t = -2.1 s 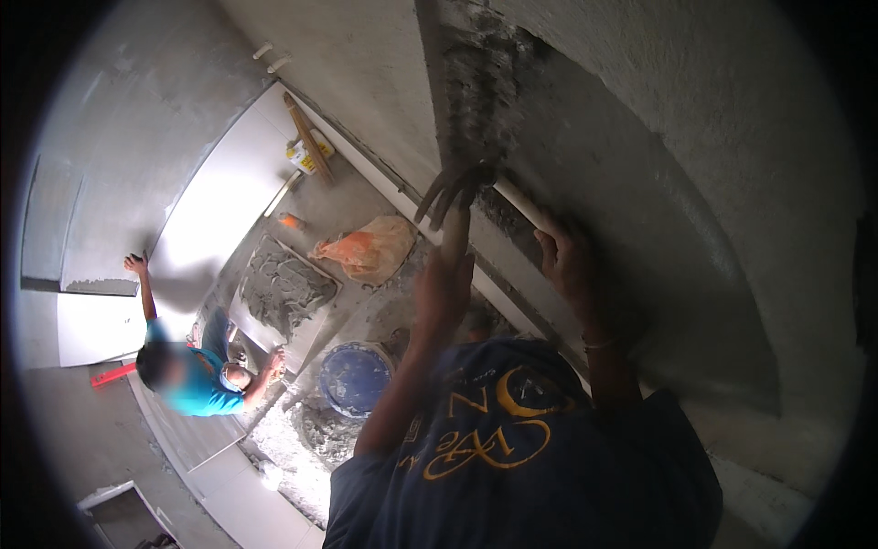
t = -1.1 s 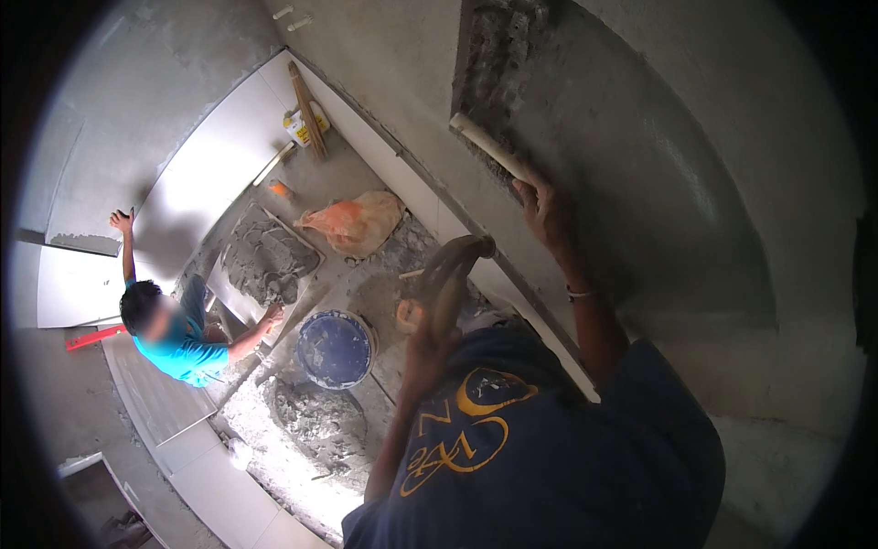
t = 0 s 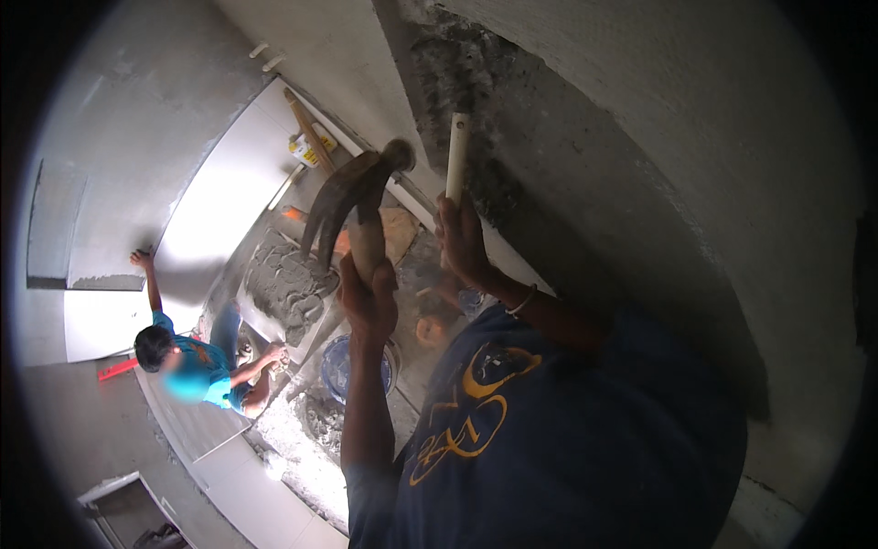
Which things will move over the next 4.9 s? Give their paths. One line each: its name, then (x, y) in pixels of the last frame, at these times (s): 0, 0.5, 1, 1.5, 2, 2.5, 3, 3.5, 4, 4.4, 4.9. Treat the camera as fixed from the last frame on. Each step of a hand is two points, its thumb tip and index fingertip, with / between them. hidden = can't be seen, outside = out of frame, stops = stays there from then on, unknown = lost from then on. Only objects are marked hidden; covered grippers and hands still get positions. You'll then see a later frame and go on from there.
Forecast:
claw hammer with wooden handle: (362, 226) (413, 163) (392, 178) (378, 231) (261, 286) (368, 265) (374, 254) (382, 230) (375, 228) (397, 176) (381, 134)
white pipe-handled chisel: (456, 162) (460, 156) (463, 160) (464, 172) (437, 211) (450, 204) (447, 216) (453, 187) (447, 171) (433, 158) (426, 121)
left hand: (381, 263)/(372, 256) (414, 205)/(392, 185) (412, 218)/(391, 201) (415, 238)/(399, 210) (337, 303)/(338, 279) (402, 307)/(394, 290) (406, 299)/(401, 287) (414, 267)/(409, 260) (412, 247)/(407, 241) (400, 200)/(392, 196) (385, 162)/(376, 150)
right hand: (444, 202)/(440, 205) (448, 194)/(447, 199) (448, 200)/(448, 206) (447, 212)/(446, 213) (436, 249)/(435, 248) (451, 247)/(447, 239) (449, 256)/(444, 250) (458, 223)/(456, 223) (442, 203)/(442, 204) (420, 180)/(425, 182) (409, 147)/(414, 146)

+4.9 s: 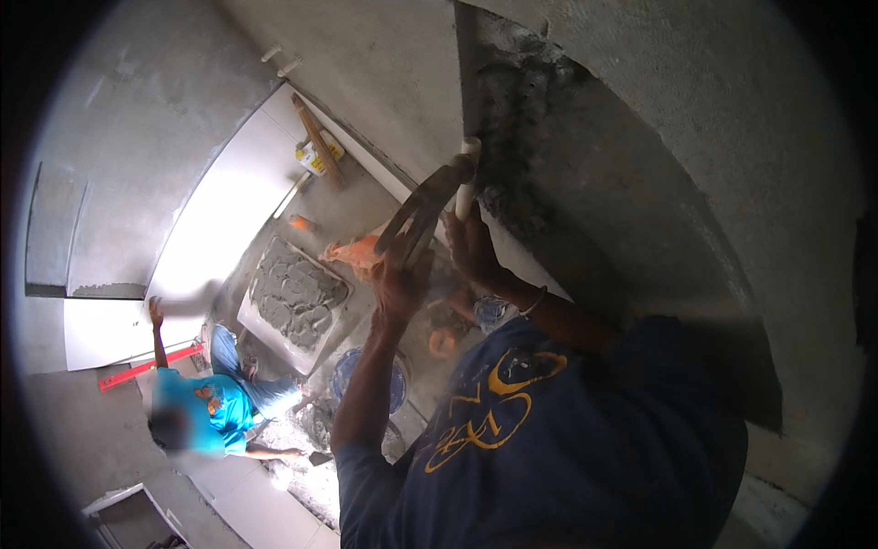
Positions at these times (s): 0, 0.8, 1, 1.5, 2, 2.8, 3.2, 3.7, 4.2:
claw hammer with wooden handle: (420, 220) (395, 153) (386, 214) (376, 165) (396, 206) (393, 371) (376, 435) (422, 421) (522, 407)
white pipe-handled chisel: (466, 185) (452, 125) (448, 125) (457, 135) (480, 171) (493, 224) (475, 347) (541, 311) (666, 246)
left hand: (426, 258)/(414, 241) (402, 187)/(395, 173) (407, 188)/(408, 172) (388, 196)/(382, 194) (416, 251)/(403, 235) (412, 385)/(425, 385) (406, 437)/(412, 438) (440, 447)/(442, 434) (523, 436)/(514, 420)
right hand: (447, 220)/(451, 214) (429, 160)/(434, 158) (425, 157)/(428, 158) (430, 170)/(431, 172) (454, 212)/(457, 216) (471, 253)/(474, 253) (477, 381)/(480, 367) (540, 363)/(531, 350) (619, 266)/(609, 271)

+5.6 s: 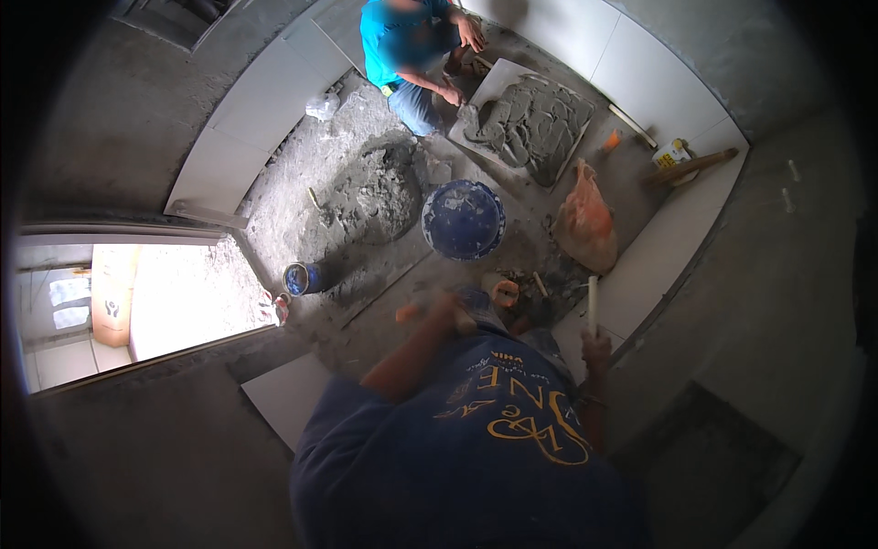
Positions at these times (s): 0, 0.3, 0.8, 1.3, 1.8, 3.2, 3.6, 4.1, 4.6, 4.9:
claw hammer with wooden handle: (466, 318) (469, 286) (473, 239) (472, 235) (472, 230) hidden hidden hidden hidden (462, 229)
white pipe-handled chisel: (593, 309) (655, 336) (668, 377) (669, 391) (673, 388) (678, 378) (676, 382) (673, 375) (684, 366) (674, 384)
left hand: (461, 295)/(467, 299) (459, 277)/(463, 278) (467, 255)/(473, 227) (448, 248)/(450, 244) (458, 243)/(460, 239) (464, 240)/(459, 237) (467, 239)/(459, 233) (468, 238)/(458, 236) (464, 228)/(451, 223) (464, 229)/(447, 230)
right hand: (585, 332)/(590, 327) (642, 366)/(657, 358) (656, 413)/(672, 407) (664, 425)/(684, 417) (670, 419)/(685, 409) (672, 411)/(689, 401) (673, 406)/(688, 399) (673, 396)/(692, 391) (667, 407)/(687, 400) (671, 407)/(687, 402)

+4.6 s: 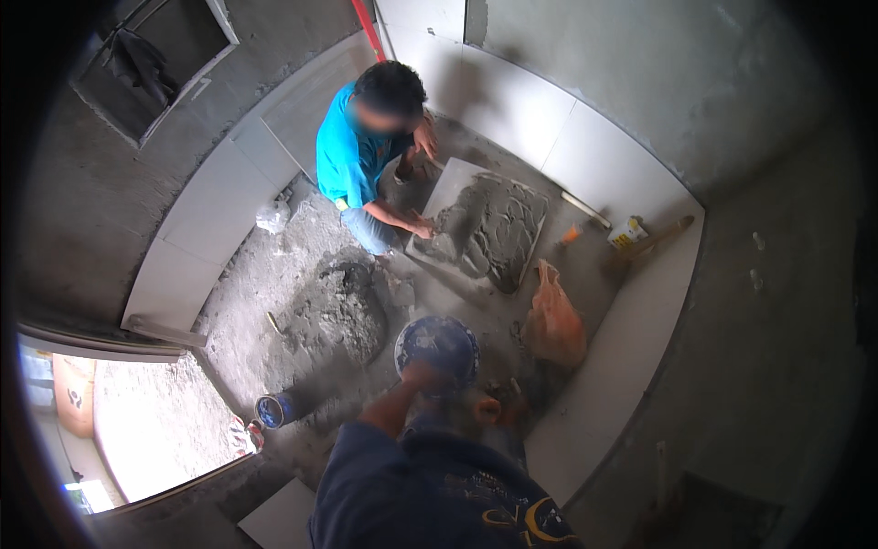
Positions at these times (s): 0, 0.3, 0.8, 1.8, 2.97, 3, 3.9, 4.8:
white pipe-handled chisel: (661, 474) (653, 487) (646, 482) (648, 475) (656, 483) stops

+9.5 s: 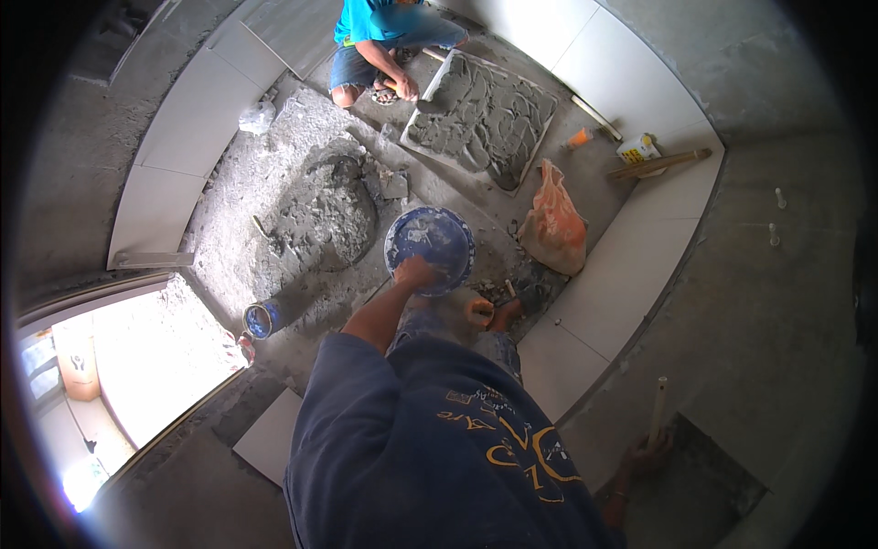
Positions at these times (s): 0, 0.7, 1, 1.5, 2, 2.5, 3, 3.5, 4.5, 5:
claw hammer with wooden handle: (436, 272) (436, 272) (436, 271) hidden hidden hidden hidden hidden (425, 262) (487, 313)
white pipe-handled chisel: (657, 410) (657, 409) (657, 409) (656, 411) (655, 410) (655, 408) (657, 410) (658, 405) (658, 379) (659, 386)
left hand: (433, 272)/(421, 268) (430, 274)/(420, 269) (432, 272)/(420, 268) (435, 273)/(424, 266) (435, 271)/(424, 268) (434, 274)/(424, 266) (432, 275)/(424, 268) (434, 276)/(426, 270) (414, 278)/(410, 274) (448, 343)/(454, 332)
right hand: (654, 433)/(666, 427) (654, 433)/(666, 427) (654, 431)/(666, 426) (655, 432)/(666, 427) (653, 434)/(667, 428) (653, 433)/(666, 428) (653, 433)/(665, 427) (655, 434)/(668, 427) (650, 413)/(672, 405) (651, 412)/(670, 411)

